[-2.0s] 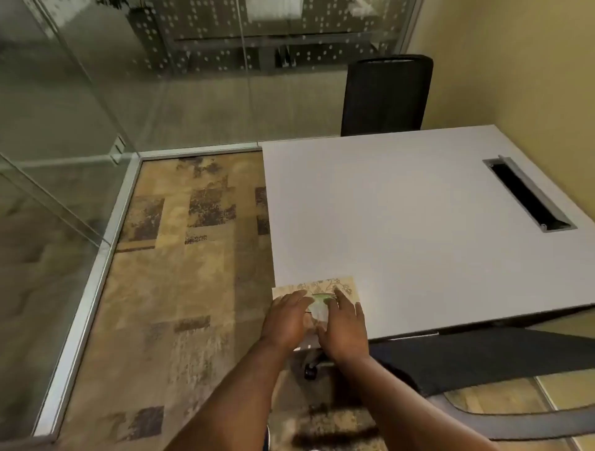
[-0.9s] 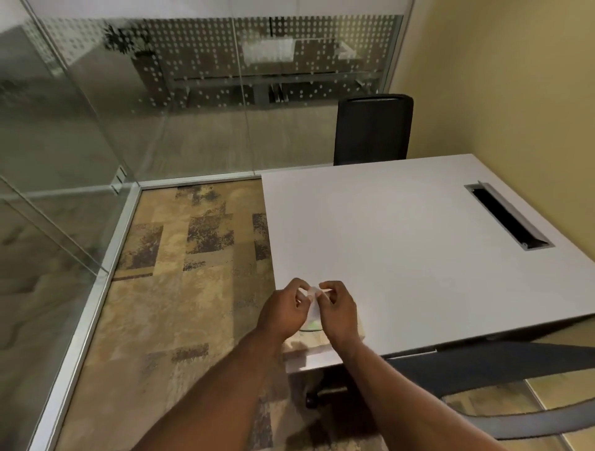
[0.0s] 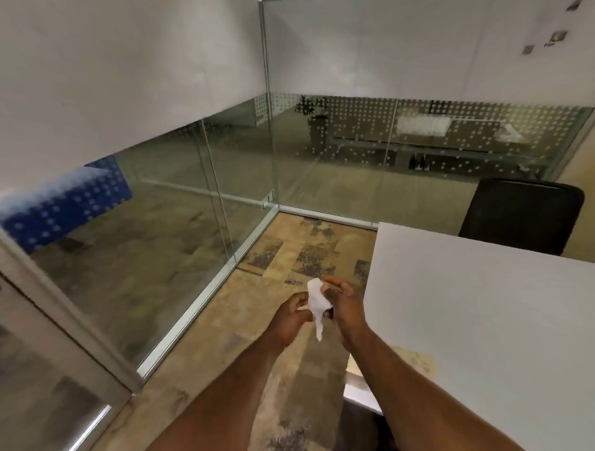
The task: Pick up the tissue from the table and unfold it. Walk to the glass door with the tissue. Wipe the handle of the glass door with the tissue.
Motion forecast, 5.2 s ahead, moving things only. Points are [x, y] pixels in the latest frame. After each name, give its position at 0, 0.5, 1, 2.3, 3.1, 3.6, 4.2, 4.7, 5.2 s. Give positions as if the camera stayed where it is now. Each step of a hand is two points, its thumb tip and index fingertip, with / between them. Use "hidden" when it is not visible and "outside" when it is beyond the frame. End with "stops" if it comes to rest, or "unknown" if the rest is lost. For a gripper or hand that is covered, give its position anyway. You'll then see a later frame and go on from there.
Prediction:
white paper tissue: [317, 303] [222, 309] [106, 291] outside outside outside outside outside outside
left hand: [309, 317]/[315, 299] [214, 310]/[215, 311] [113, 307]/[109, 303] outside outside outside outside outside outside
right hand: [325, 291]/[322, 280] [241, 293]/[237, 287] [114, 298]/[114, 298] outside outside outside outside outside outside

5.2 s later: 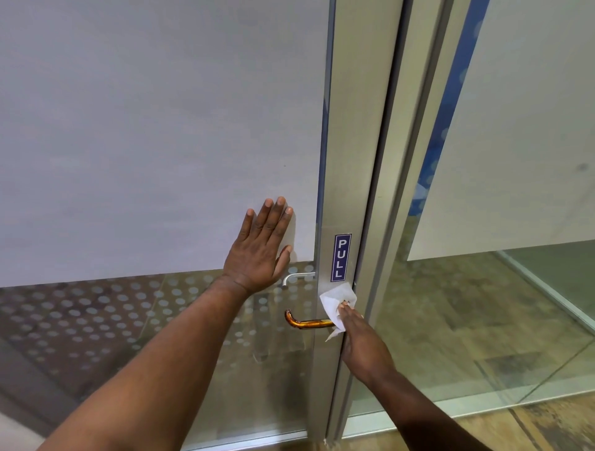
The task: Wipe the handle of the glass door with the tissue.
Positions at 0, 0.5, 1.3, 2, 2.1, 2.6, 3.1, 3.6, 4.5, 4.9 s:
white paper tissue: [337, 303] [326, 304] [321, 308] [281, 314] [281, 319] [317, 307] [299, 322] [296, 322] [289, 322] [335, 315]
right hand: [353, 345]/[342, 307] [353, 340]/[332, 307] [351, 338]/[328, 316] [280, 320]/[287, 310] [280, 311]/[289, 311] [318, 289]/[330, 301] [299, 330]/[301, 319] [281, 316]/[279, 312] [296, 344]/[286, 325] [345, 330]/[332, 312]

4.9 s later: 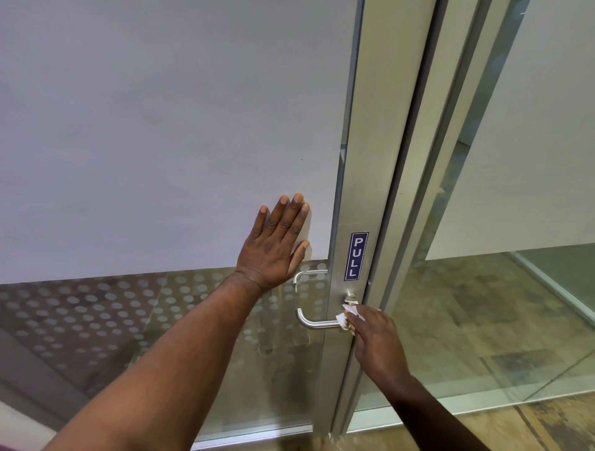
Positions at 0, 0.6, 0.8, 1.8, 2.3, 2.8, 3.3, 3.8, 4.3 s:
white paper tissue: [349, 315] [350, 310] [346, 306] [341, 324] [364, 333] [363, 326] [360, 322] [358, 305] [358, 309]
right hand: [359, 331]/[345, 312] [359, 303]/[356, 298] [353, 302]/[350, 299] [345, 336]/[354, 313] [369, 327]/[368, 317] [358, 326]/[364, 305] [364, 311]/[362, 319] [354, 306]/[355, 308] [361, 308]/[354, 317]

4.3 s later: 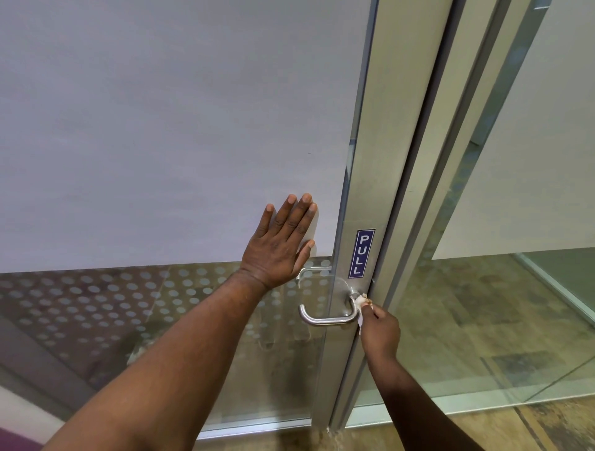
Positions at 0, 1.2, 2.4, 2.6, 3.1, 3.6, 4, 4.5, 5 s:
white paper tissue: [362, 307] [370, 303] [351, 291] [357, 293] [348, 297] [356, 305] [346, 323] [307, 318] [328, 329]
right hand: [364, 306]/[357, 315] [368, 300]/[369, 298] [352, 298]/[355, 291] [355, 297]/[358, 297] [348, 304]/[352, 309] [359, 309]/[354, 309] [344, 333]/[345, 327] [304, 332]/[301, 320] [327, 331]/[325, 328]

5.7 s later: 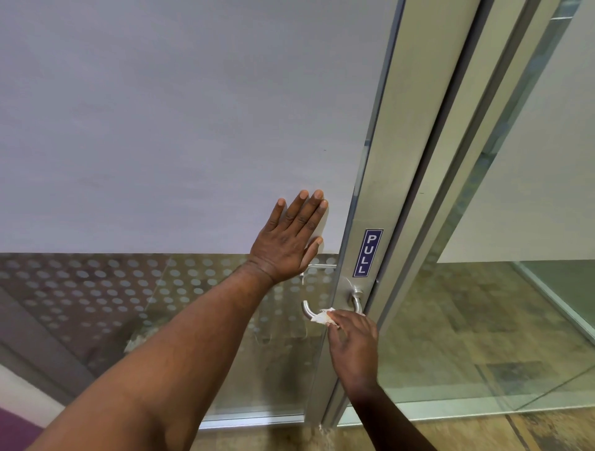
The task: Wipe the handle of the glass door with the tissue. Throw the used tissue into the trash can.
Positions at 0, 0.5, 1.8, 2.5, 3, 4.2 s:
white paper tissue: [323, 318] [297, 302] [280, 324] [246, 373] [145, 432] hidden
left hand: [318, 235]/[320, 198] [318, 234]/[319, 198] [272, 326]/[288, 323] [235, 386]/[242, 370] [152, 431]/[157, 429] outside
right hand: [331, 326]/[329, 314] [297, 306]/[301, 300] [290, 333]/[283, 315] [251, 387]/[244, 365] [172, 435]/[151, 420] outside

